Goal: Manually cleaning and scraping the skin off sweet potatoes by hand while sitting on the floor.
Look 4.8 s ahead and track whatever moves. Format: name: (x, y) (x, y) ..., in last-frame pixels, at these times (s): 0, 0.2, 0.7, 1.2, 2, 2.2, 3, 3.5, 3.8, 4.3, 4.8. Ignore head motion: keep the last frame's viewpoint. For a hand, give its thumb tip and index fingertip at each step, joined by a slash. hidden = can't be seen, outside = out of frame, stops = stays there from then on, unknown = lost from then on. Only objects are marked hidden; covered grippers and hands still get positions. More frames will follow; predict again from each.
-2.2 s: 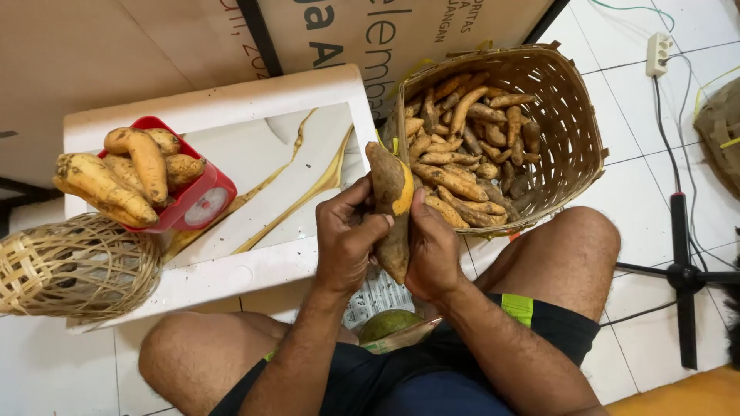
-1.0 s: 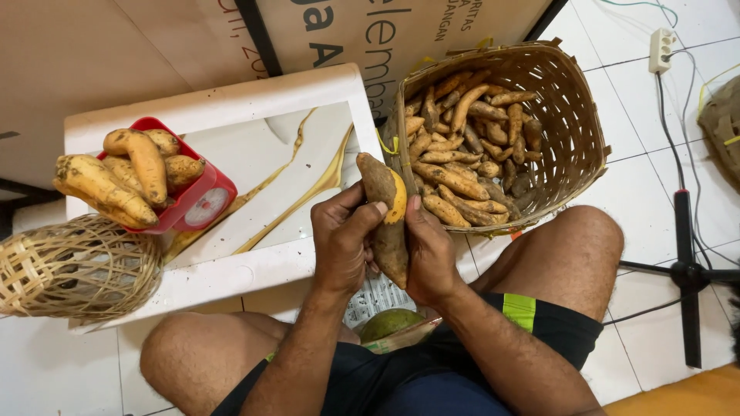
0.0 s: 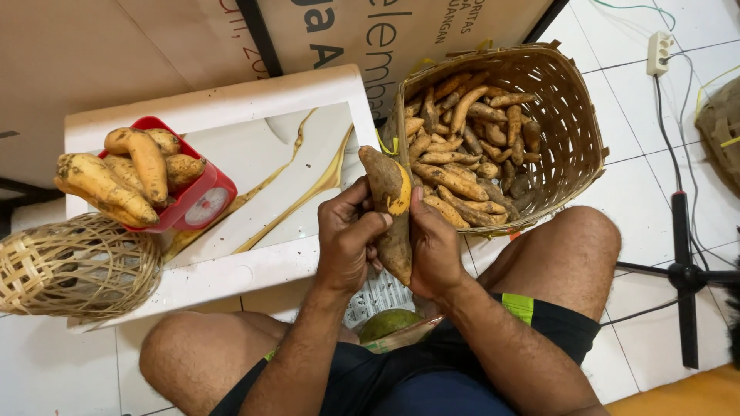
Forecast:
left hand: (389, 217)/(393, 193) (380, 206)/(389, 194) (378, 208)/(386, 201) (383, 215)/(390, 204) (387, 216)/(392, 201) (375, 206)/(385, 199) (384, 212)/(390, 193) (360, 189)/(376, 169) (391, 195)/(379, 165) (369, 183)/(382, 168) (393, 218)/(397, 191)
right hand: (418, 189)/(375, 197) (418, 183)/(388, 239) (416, 199)/(368, 219) (421, 183)/(386, 248) (421, 190)/(373, 211) (416, 195)/(369, 212) (417, 191)/(375, 217) (425, 186)/(379, 212) (435, 182)/(385, 212) (429, 194)/(383, 197) (424, 200)/(385, 217)

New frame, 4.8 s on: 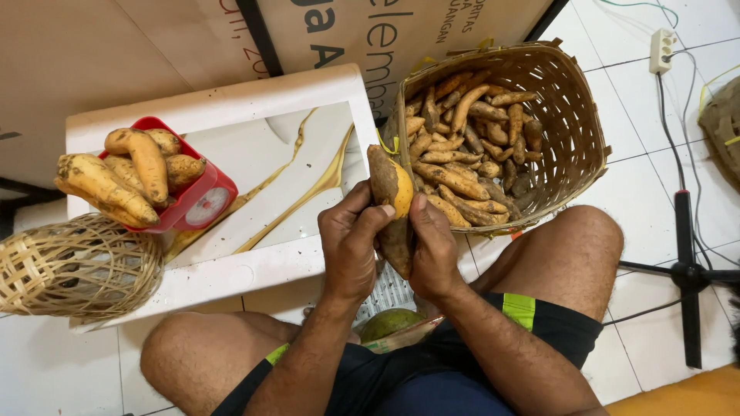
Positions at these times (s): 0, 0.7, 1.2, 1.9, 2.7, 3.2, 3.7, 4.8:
left hand: (394, 215)/(398, 188) (384, 221)/(394, 194) (384, 216)/(392, 183) (377, 208)/(390, 199) (387, 219)/(392, 185) (373, 214)/(387, 180) (379, 221)/(391, 176) (381, 220)/(391, 171)
right hand: (425, 197)/(385, 214) (421, 205)/(381, 206) (419, 201)/(396, 235) (414, 207)/(387, 231) (419, 207)/(378, 211) (406, 222)/(366, 212) (407, 227)/(372, 215) (421, 199)/(380, 213)

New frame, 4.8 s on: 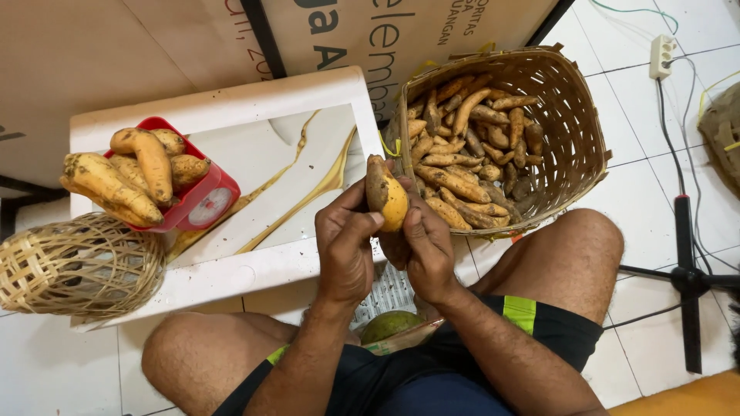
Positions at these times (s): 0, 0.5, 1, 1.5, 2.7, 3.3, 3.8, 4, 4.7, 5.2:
partly scraped sweet potato: (390, 209) (388, 211) (391, 211) (392, 211) (387, 209) (389, 211) (385, 211) (380, 208) (370, 196) (367, 199)
left hand: (382, 219)/(392, 171) (379, 217)/(386, 172) (381, 214)/(387, 171) (384, 220)/(388, 173) (377, 217)/(385, 170) (382, 218)/(388, 175) (382, 214)/(390, 176) (376, 211)/(384, 172) (358, 203)/(371, 154) (362, 208)/(369, 166)
right hand: (422, 199)/(381, 212) (419, 202)/(375, 205) (423, 204)/(379, 219) (422, 204)/(381, 216) (417, 201)/(376, 209) (419, 205)/(378, 211) (417, 209)/(372, 216) (407, 211)/(372, 221) (398, 205)/(362, 198) (389, 215)/(365, 188)

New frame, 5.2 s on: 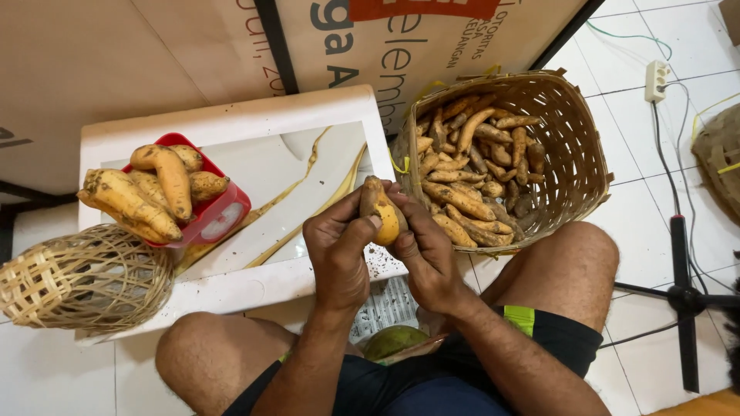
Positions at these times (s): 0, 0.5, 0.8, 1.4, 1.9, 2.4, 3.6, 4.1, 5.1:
left hand: (379, 224)/(385, 183) (382, 230)/(389, 185) (393, 236)/(394, 184) (371, 199)/(359, 182) (378, 207)/(369, 178) (379, 220)/(367, 179) (376, 220)/(372, 182) (375, 216)/(372, 182) (368, 211)/(369, 180)
right hand: (405, 231)/(379, 204) (410, 232)/(378, 216) (410, 232)/(380, 216) (413, 225)/(392, 202) stops

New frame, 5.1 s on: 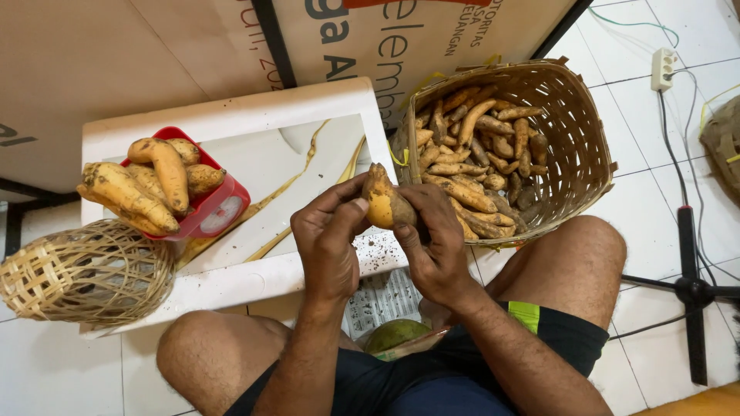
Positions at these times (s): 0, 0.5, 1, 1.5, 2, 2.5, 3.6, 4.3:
partly scraped sweet potato: (387, 202) (389, 199) (406, 207) (407, 211) (404, 216) (412, 215) (402, 215) (396, 216)
left hand: (366, 204)/(367, 173) (392, 209)/(372, 171) (351, 199)/(352, 187) (415, 204)/(388, 159) (369, 188)/(372, 168) (395, 214)/(393, 168) (405, 224)/(407, 195) (404, 226)/(405, 201)
right hand: (402, 218)/(393, 192) (402, 216)/(395, 192) (437, 207)/(405, 191) (439, 201)/(404, 194) (434, 194)/(394, 203) (457, 186)/(397, 201) (434, 200)/(388, 196) (432, 203)/(384, 191)

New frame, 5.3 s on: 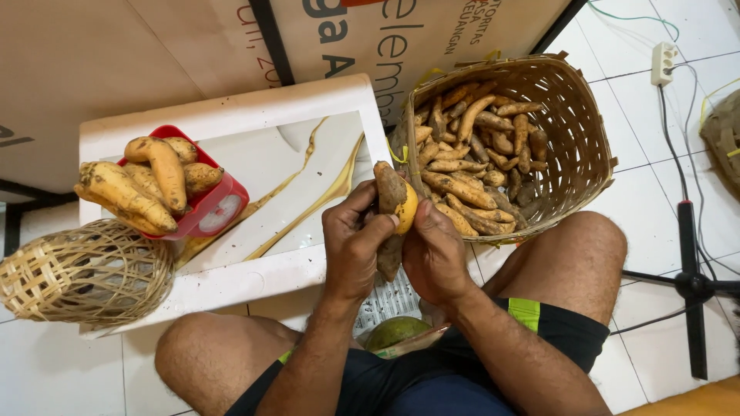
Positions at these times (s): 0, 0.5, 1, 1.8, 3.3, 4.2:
left hand: (398, 225)/(405, 195) (401, 215)/(406, 202) (361, 191)/(375, 183) (394, 215)/(399, 194) (380, 211)/(396, 190) (378, 211)/(387, 188)
right hand: (428, 208)/(387, 192) (430, 206)/(388, 201) (439, 199)/(393, 190) (426, 206)/(390, 191) (390, 233)/(386, 199) (375, 234)/(384, 196)

